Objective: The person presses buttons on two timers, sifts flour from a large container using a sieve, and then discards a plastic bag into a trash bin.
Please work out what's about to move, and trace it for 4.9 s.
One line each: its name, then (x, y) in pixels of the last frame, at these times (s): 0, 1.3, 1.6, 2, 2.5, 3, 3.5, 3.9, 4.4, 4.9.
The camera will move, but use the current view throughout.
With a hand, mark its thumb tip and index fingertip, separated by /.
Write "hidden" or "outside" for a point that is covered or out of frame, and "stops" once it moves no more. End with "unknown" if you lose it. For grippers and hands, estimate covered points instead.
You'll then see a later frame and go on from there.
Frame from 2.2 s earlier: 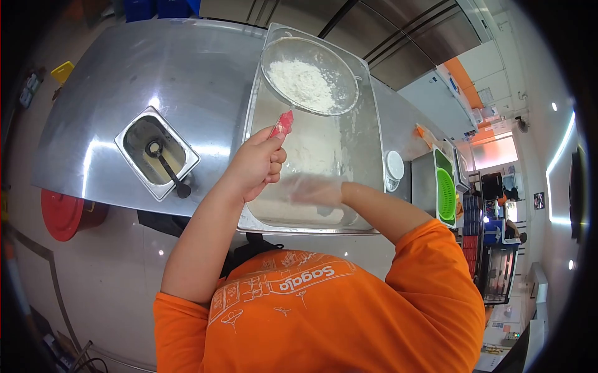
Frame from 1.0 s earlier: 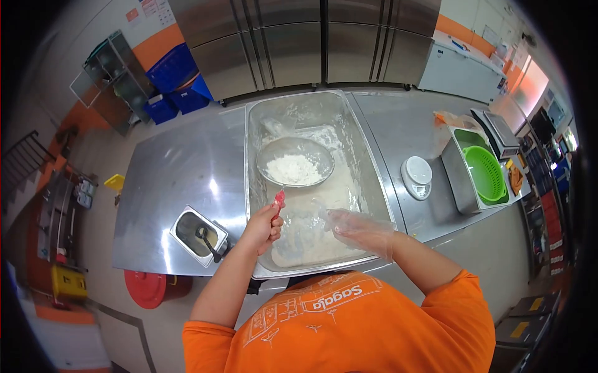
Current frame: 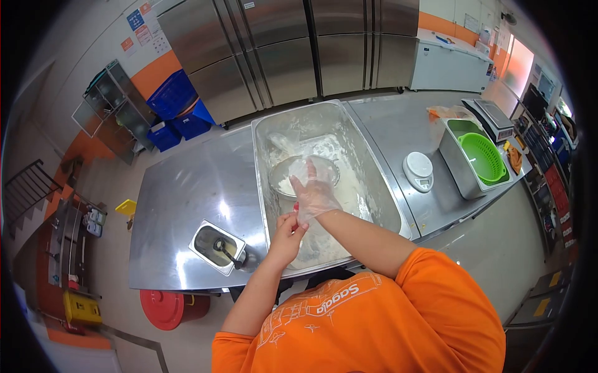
metal mesh sieve with red handle: (301, 177) (308, 165) (323, 156) (306, 159) (297, 156) (297, 149) (309, 163) (309, 158) (311, 159) (292, 160)
left hand: (306, 226)/(305, 222) (299, 210)/(305, 213) (313, 213)/(319, 215) (298, 219)/(306, 221) (287, 216)/(296, 217) (290, 208)/(299, 209) (296, 213)/(304, 215) (304, 210)/(312, 213) (302, 215)/(310, 217) (290, 209)/(298, 211)
right hand: (296, 188)/(310, 162) (342, 161)/(335, 155) (316, 170)/(320, 156) (303, 160)/(301, 156) (296, 174)/(294, 164) (293, 167)/(297, 158) (298, 158)/(294, 147) (320, 165)/(321, 158) (304, 147)/(303, 139) (326, 156)/(322, 147)

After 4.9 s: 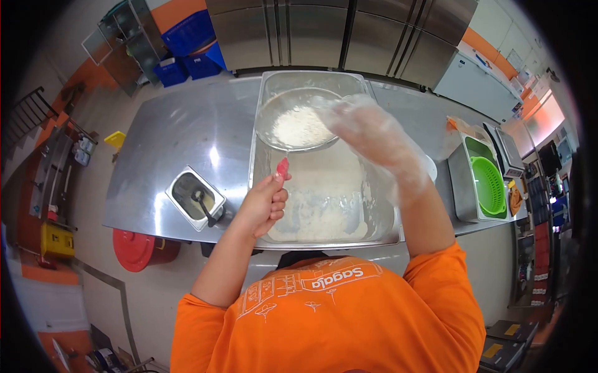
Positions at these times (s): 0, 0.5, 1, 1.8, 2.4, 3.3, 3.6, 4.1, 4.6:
metal mesh sieve with red handle: (298, 123) (296, 109) (280, 114) (281, 115) (284, 115) (286, 117) (282, 120) stops
left hand: (281, 176)/(289, 180) (280, 156)/(288, 163) (277, 157)/(278, 163) (275, 156)/(285, 161) (277, 157)/(285, 162) (278, 158)/(285, 165) (278, 159)/(277, 168) stops
right hand: (338, 130)/(336, 119) (338, 200)/(339, 197) (293, 224)/(285, 224) (359, 224)/(355, 218) (344, 225)/(340, 216) (332, 177)/(329, 176) (343, 224)/(343, 225) (320, 213)/(316, 204) (331, 209)/(326, 204)

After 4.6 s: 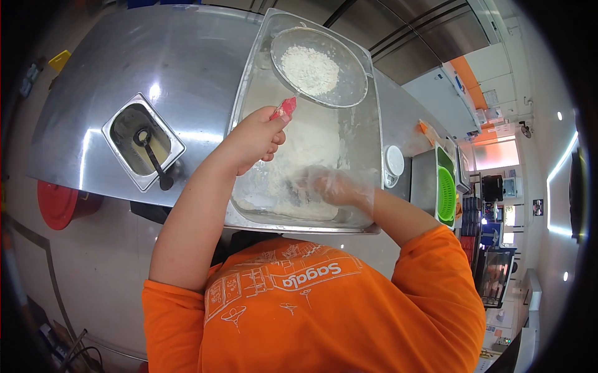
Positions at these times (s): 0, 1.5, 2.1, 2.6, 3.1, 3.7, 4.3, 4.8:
metal mesh sieve with red handle: (317, 71) (319, 60) (330, 64) (364, 73) (375, 70) (371, 77) (377, 81) (360, 88)
left hand: (290, 115)/(284, 126) (289, 113)/(292, 119) (293, 115)/(289, 123) (315, 127)/(314, 134) (322, 126)/(322, 132) (322, 134)/(323, 138) (326, 140)/(329, 143) (314, 146)/(320, 149)
right hand: (306, 181)/(301, 174) (258, 213)/(252, 203) (379, 99)/(362, 87) (314, 79)/(318, 71) (340, 71)/(342, 63) (321, 88)/(323, 85) (334, 95)/(335, 87) (360, 81)/(358, 72)

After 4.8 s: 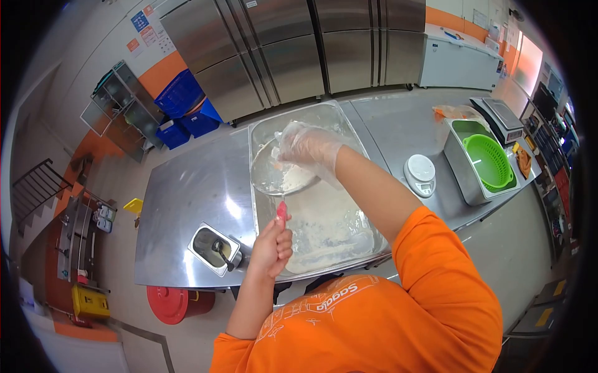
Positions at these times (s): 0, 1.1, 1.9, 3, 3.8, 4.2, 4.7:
metal mesh sieve with red handle: (290, 166) (282, 169) (296, 169) (292, 166) (295, 163) (287, 158) (286, 145)
right hand: (290, 160)/(292, 150) (271, 149)/(273, 140) (272, 148)/(277, 134) (292, 180)/(296, 171) (296, 174)/(290, 167) (282, 177)/(286, 167) (287, 166)/(293, 158)

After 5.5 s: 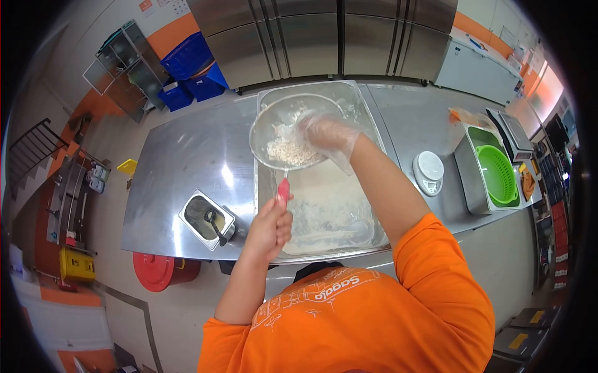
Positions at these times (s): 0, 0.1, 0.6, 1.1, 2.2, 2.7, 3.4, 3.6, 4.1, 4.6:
metal mesh sieve with red handle: (296, 136) (309, 141) (309, 137) (307, 139) (315, 141) (307, 143) (302, 143) (316, 141) stops
left hand: (283, 200)/(292, 200) (286, 207)/(296, 206) (294, 193)/(302, 194) (288, 199)/(298, 200) (288, 208)/(299, 207) (292, 208)/(301, 207) (287, 203)/(296, 202) (290, 208)/(299, 206) stops
right hand: (305, 143)/(304, 137) (301, 131)/(303, 128) (309, 158)/(309, 153) (304, 151)/(310, 143) (317, 142)/(310, 131) (308, 142)/(308, 135) (313, 144)/(310, 139) (319, 147)/(316, 142) (308, 148)/(311, 140) (318, 158)/(318, 149)

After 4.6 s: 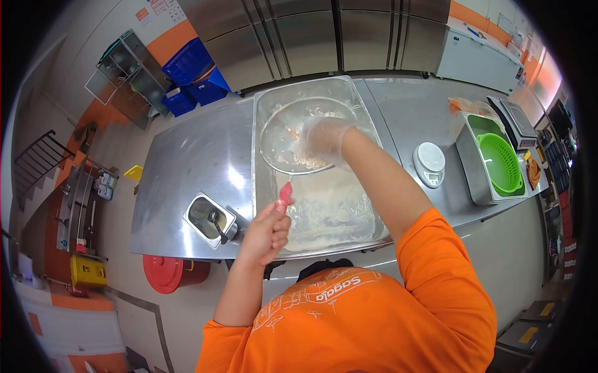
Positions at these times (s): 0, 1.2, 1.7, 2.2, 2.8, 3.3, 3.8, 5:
metal mesh sieve with red handle: (306, 140) (310, 130) (283, 137) (284, 160) (301, 148) (304, 175) (296, 169) (292, 144)
left hand: (284, 204)/(294, 203) (234, 268)/(253, 263) (252, 334)/(250, 337) (244, 331)/(245, 333) (291, 365)/(293, 368) outside outside (192, 290)/(197, 290)
right hand: (312, 155)/(312, 146) (326, 159)/(322, 169) (312, 169)/(306, 180) (308, 181)/(300, 192) (318, 181)/(316, 188) (323, 192)/(326, 203) (310, 184)/(313, 198) (308, 172)/(307, 180)

